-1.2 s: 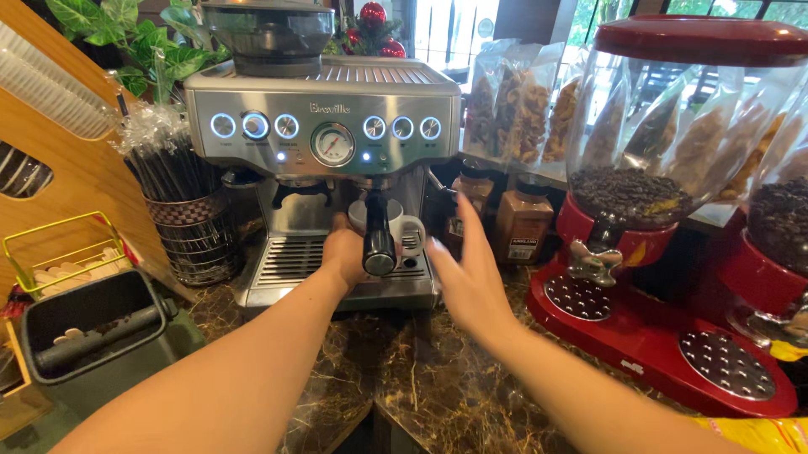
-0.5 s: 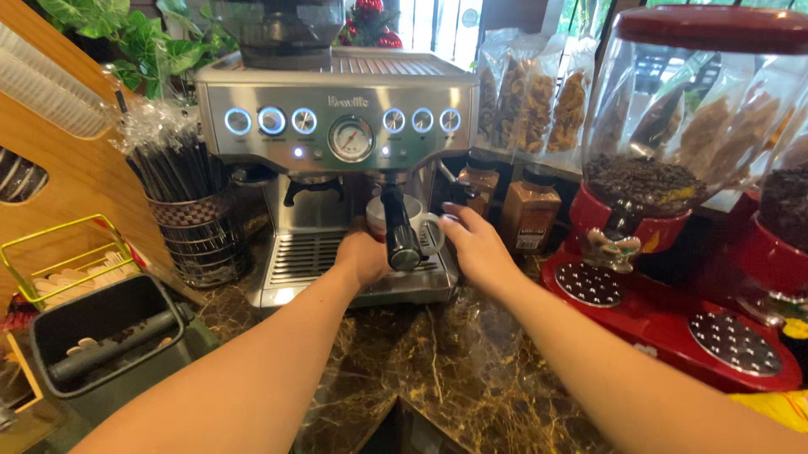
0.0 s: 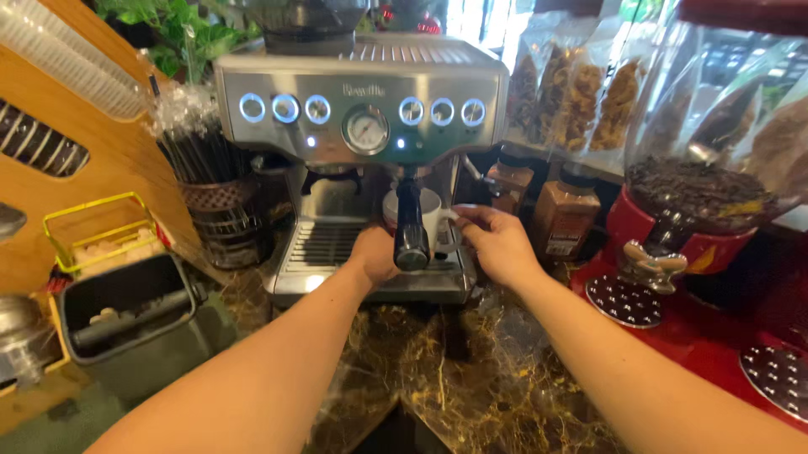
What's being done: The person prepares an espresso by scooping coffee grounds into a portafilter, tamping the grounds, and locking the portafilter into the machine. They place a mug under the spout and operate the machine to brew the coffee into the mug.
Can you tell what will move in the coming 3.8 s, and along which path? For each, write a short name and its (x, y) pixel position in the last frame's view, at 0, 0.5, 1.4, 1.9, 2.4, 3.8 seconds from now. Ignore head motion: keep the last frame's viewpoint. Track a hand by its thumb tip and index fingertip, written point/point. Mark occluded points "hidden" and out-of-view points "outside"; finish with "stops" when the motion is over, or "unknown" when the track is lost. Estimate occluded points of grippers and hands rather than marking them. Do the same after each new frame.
white mug with red heart print: (414, 219) (419, 239) (462, 327) (464, 337) (463, 344) (463, 344)
metal steam wand with black grip: (484, 183) (484, 183) (484, 183) (479, 178) (456, 206) (455, 196)
left hand: (431, 252)/(400, 216) (434, 276)/(405, 246) (481, 380)/(442, 318) (465, 396)/(437, 310) (426, 278)/(415, 250) (444, 253)/(435, 242)
right hand: (461, 223)/(454, 214) (458, 232)/(458, 254) (517, 307)/(514, 324) (470, 196)/(485, 177) (453, 198)/(443, 202) (519, 147)/(501, 152)

